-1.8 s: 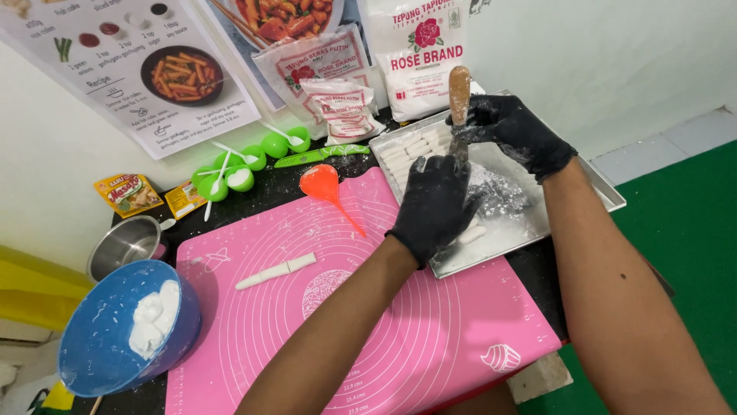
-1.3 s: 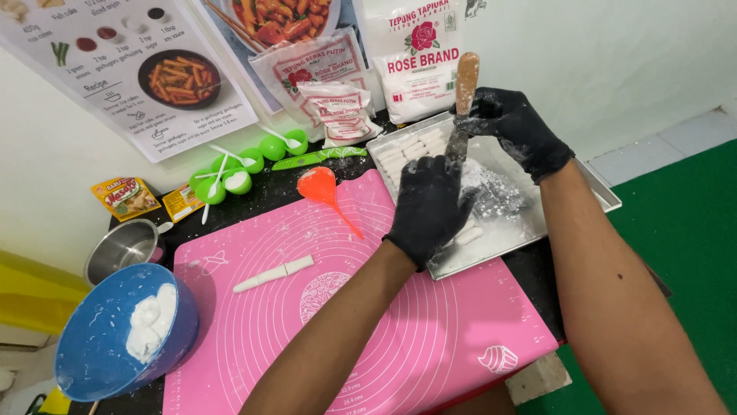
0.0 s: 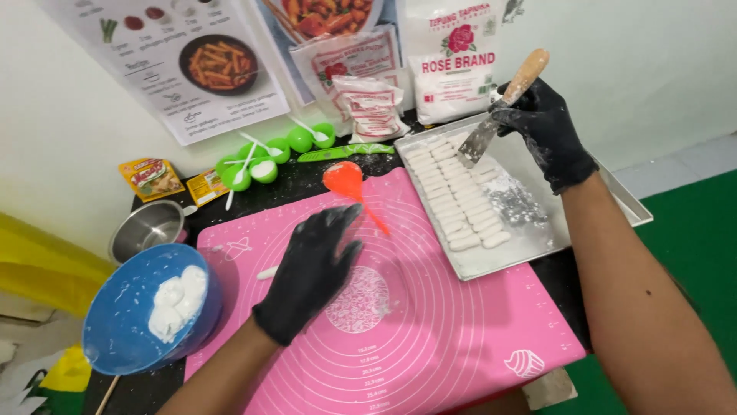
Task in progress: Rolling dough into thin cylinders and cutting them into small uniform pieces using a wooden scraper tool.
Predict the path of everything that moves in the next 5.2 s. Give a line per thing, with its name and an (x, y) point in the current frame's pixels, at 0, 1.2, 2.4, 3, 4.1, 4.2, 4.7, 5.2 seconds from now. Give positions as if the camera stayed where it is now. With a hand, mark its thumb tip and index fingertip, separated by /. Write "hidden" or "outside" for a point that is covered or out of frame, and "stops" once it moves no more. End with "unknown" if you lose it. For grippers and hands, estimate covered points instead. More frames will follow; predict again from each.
wooden-handled metal scraper: (503, 108) (358, 299) (336, 297) (333, 296) (342, 247) (352, 249) (542, 228) (528, 222)
small white dough cylinder: (323, 256) (323, 256) (321, 250) (322, 249) (313, 200) (321, 202) (507, 183) (493, 182)
left hand: (358, 242)/(360, 209) (298, 255)/(313, 228) (298, 261)/(317, 226) (301, 264)/(321, 228) (301, 240)/(295, 202) (294, 238)/(283, 198) (429, 239)/(436, 206) (475, 206)/(494, 181)
right hand: (497, 113)/(501, 92) (363, 297)/(345, 282) (341, 310)/(329, 305) (333, 311)/(327, 302) (347, 273)/(329, 246) (354, 278)/(337, 246) (529, 254)/(533, 217) (521, 243)/(520, 204)

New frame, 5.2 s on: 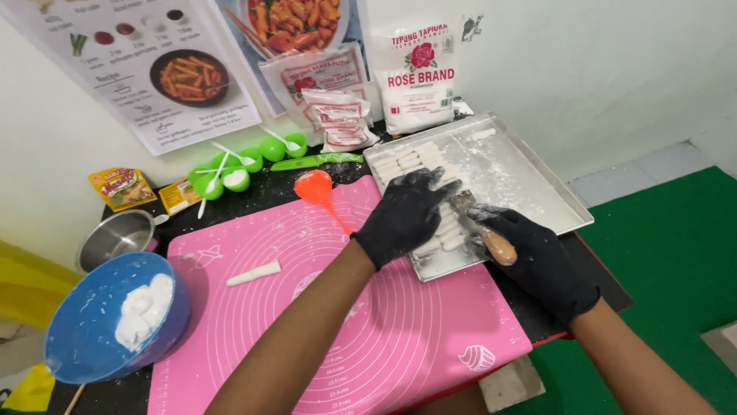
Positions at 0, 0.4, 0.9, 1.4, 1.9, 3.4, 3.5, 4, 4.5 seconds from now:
wooden-handled metal scraper: (481, 227) (485, 227) (487, 225) (494, 229) (488, 229) (354, 270) (308, 303) (271, 330) (271, 322)
left hand: (437, 213)/(455, 190) (446, 220)/(462, 196) (450, 214)/(460, 195) (450, 214)/(463, 195) (449, 211)/(463, 190) (243, 291)/(256, 254) (239, 285)/(247, 250) (232, 285)/(243, 253) (240, 286)/(251, 254)
right hand: (475, 247)/(475, 211) (473, 250)/(475, 209) (478, 249)/(481, 211) (474, 256)/(485, 213) (477, 255)/(484, 214) (353, 287)/(341, 261) (290, 315)/(308, 315) (269, 340)/(264, 340) (270, 326)/(261, 325)

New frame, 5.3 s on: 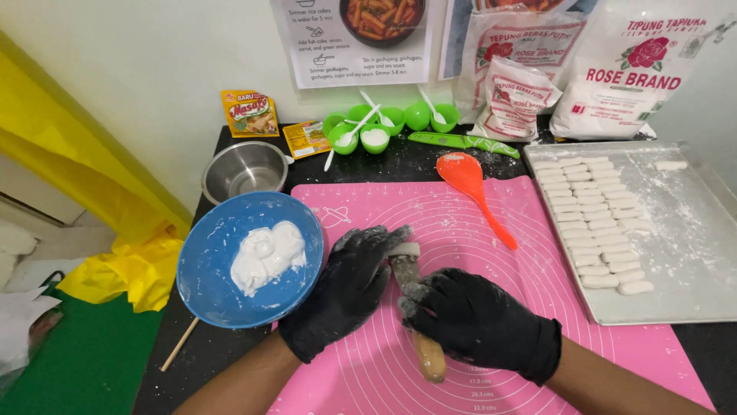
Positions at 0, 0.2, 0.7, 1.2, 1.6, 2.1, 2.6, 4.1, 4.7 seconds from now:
wooden-handled metal scraper: (418, 317) (419, 320) (421, 305) (448, 251) (605, 305) outside (727, 301) (734, 279) outside
small white dough cylinder: (404, 249) (406, 250) (408, 241) (420, 189) (563, 230) (680, 234) hidden hidden hidden
left hand: (387, 266)/(408, 232) (385, 266)/(408, 232) (389, 264)/(404, 231) (387, 252)/(389, 207) (415, 276)/(438, 240) (621, 245)/(646, 228) (638, 269)/(666, 240) (631, 250)/(625, 230) (592, 254)/(599, 227)
right hand: (421, 331)/(404, 317) (425, 334)/(405, 318) (427, 318)/(406, 302) (449, 275)/(434, 247) (606, 325)/(588, 295) outside/(735, 288) (687, 309)/(713, 273) (718, 288)/outside outside

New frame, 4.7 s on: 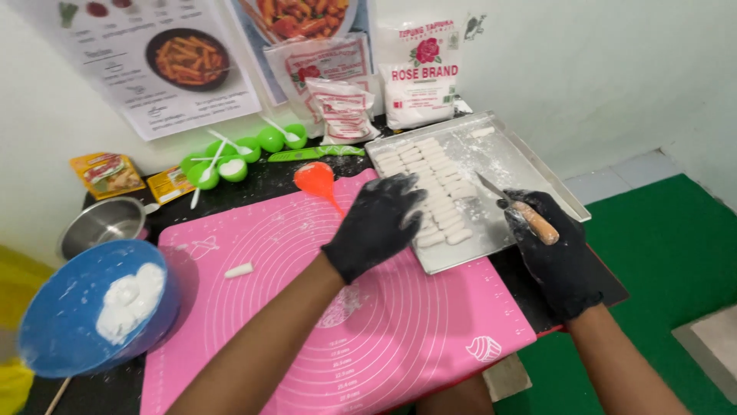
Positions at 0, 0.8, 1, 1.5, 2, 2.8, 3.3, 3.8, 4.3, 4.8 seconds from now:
wooden-handled metal scraper: (516, 207) (360, 217) (224, 211) (209, 204) (194, 228) (271, 200) (270, 177) (272, 185) (289, 214) (285, 212)
small tapered white dough cylinder: (238, 271) (238, 271) (238, 271) (238, 271) (242, 276) (285, 274) (284, 266) (291, 261) (277, 236) (276, 233)
left hand: (419, 218)/(421, 195) (262, 302)/(219, 258) (253, 304)/(211, 265) (242, 308)/(238, 278) (245, 308)/(242, 282) (294, 289)/(274, 225) (276, 240)/(278, 230) (297, 258)/(291, 263) (267, 231)/(274, 210) (266, 228)/(272, 212)
right hand: (508, 212)/(510, 195) (395, 204)/(392, 190) (272, 201)/(275, 193) (239, 202)/(251, 202) (226, 229)/(228, 224) (295, 199)/(295, 187) (307, 200)/(303, 180) (306, 202)/(302, 180) (320, 228)/(312, 203) (318, 227)/(314, 210)

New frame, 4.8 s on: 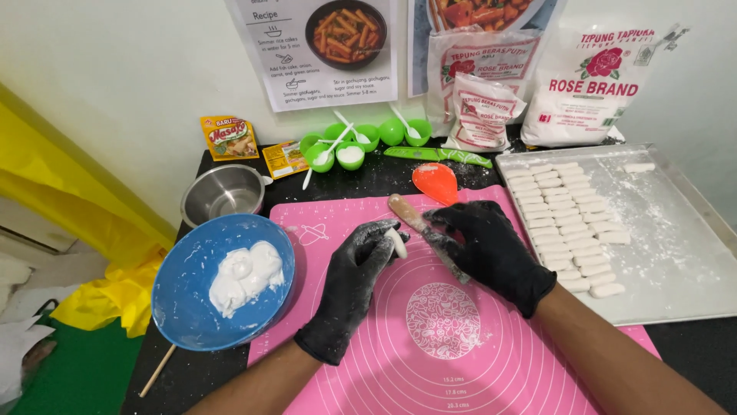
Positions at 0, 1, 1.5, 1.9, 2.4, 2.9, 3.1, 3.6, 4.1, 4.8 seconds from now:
small tapered white dough cylinder: (396, 243) (412, 252) (411, 247) (404, 239) (391, 239) (386, 239) (386, 239) (387, 233) (390, 237) (397, 245)
left hand: (389, 237)/(395, 219) (398, 248)/(398, 220) (400, 240)/(402, 219) (385, 236)/(394, 226) (396, 245)/(391, 226) (395, 243)/(390, 226) (394, 242)/(389, 227) (387, 234)/(388, 221) (387, 237)/(387, 226) (404, 248)/(386, 213)
right hand: (433, 243)/(430, 222) (403, 269)/(404, 245) (404, 262)/(406, 233) (420, 242)/(420, 228) (409, 248)/(416, 232) (406, 256)/(410, 228) (407, 255)/(410, 230) (408, 256)/(405, 233) (407, 252)/(405, 233) (402, 255)/(405, 227)

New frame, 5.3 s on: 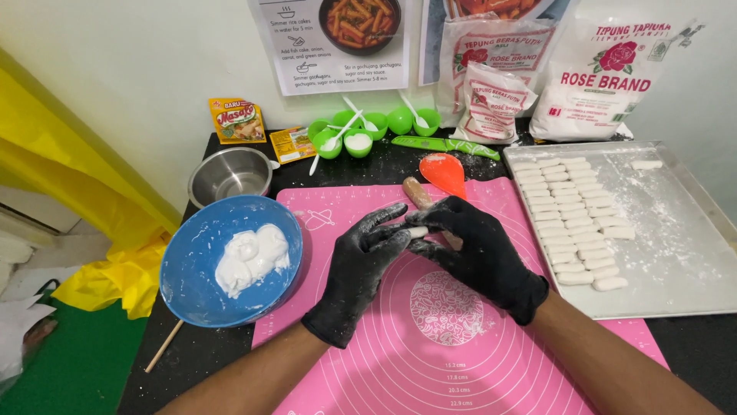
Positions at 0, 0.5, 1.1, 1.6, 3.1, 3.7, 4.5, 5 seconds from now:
small tapered white dough cylinder: (412, 233) (416, 234) (421, 237) (415, 234) (394, 227) (396, 229) (400, 236) (402, 242)
left hand: (402, 232)/(396, 203) (394, 227)/(396, 204) (416, 233)/(413, 210) (400, 229)/(399, 209) (400, 226)/(397, 212) (402, 232)/(399, 216) (407, 235)/(401, 214) (416, 243)/(409, 219)
right hand: (406, 245)/(415, 221) (409, 247)/(416, 227) (405, 249)/(411, 223) (405, 249)/(412, 220) (412, 242)/(413, 224) (417, 240)/(416, 223) (420, 236)/(427, 225) (423, 244)/(432, 231)

